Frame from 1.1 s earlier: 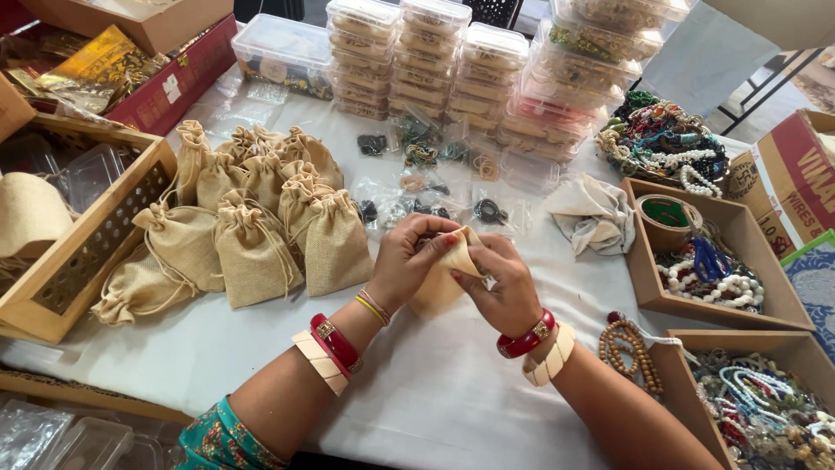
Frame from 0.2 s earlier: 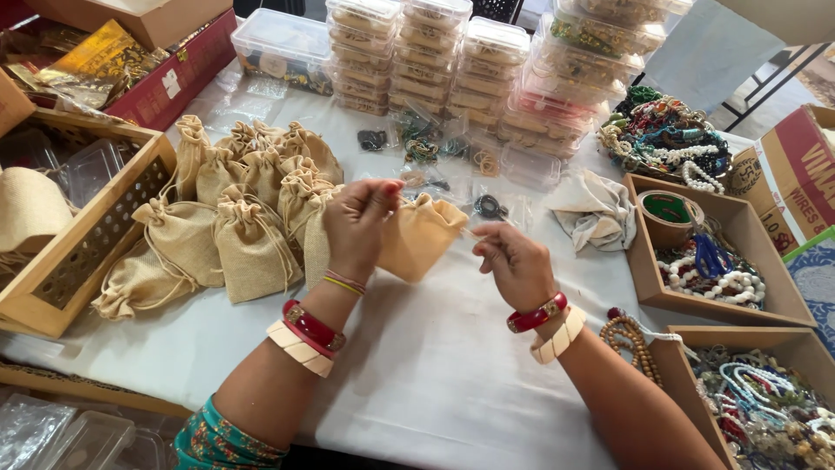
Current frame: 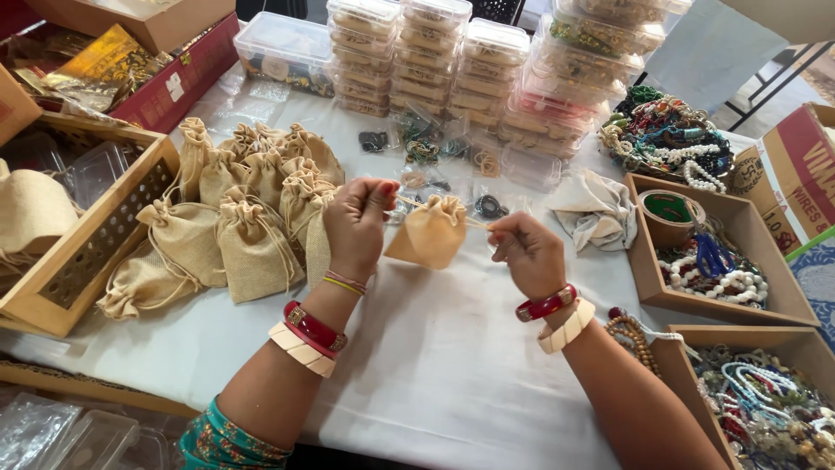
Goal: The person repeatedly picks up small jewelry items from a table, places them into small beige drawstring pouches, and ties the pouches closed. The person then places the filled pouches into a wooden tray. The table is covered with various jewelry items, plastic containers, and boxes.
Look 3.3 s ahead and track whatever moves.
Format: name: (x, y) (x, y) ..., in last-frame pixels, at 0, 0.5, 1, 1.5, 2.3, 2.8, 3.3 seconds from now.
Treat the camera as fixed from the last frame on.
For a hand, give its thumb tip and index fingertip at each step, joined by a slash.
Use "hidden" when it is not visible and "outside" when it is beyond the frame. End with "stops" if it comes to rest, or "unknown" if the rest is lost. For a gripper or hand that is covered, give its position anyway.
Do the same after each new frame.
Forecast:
small beige drawstring pouch: (429, 234) (442, 255) (444, 271) (433, 284) (383, 231) stops
left hand: (384, 181)/(391, 185) (455, 249)/(453, 210) (460, 253)/(456, 216) (452, 259)/(444, 246) (402, 191)/(381, 182) (620, 461)/(669, 469) (607, 435)/(659, 438)
right hand: (499, 234)/(494, 228) (506, 241)/(495, 233) (466, 264)/(467, 242) (478, 255)/(474, 251) (478, 251)/(476, 243) (479, 257)/(475, 252) (485, 253)/(484, 235)

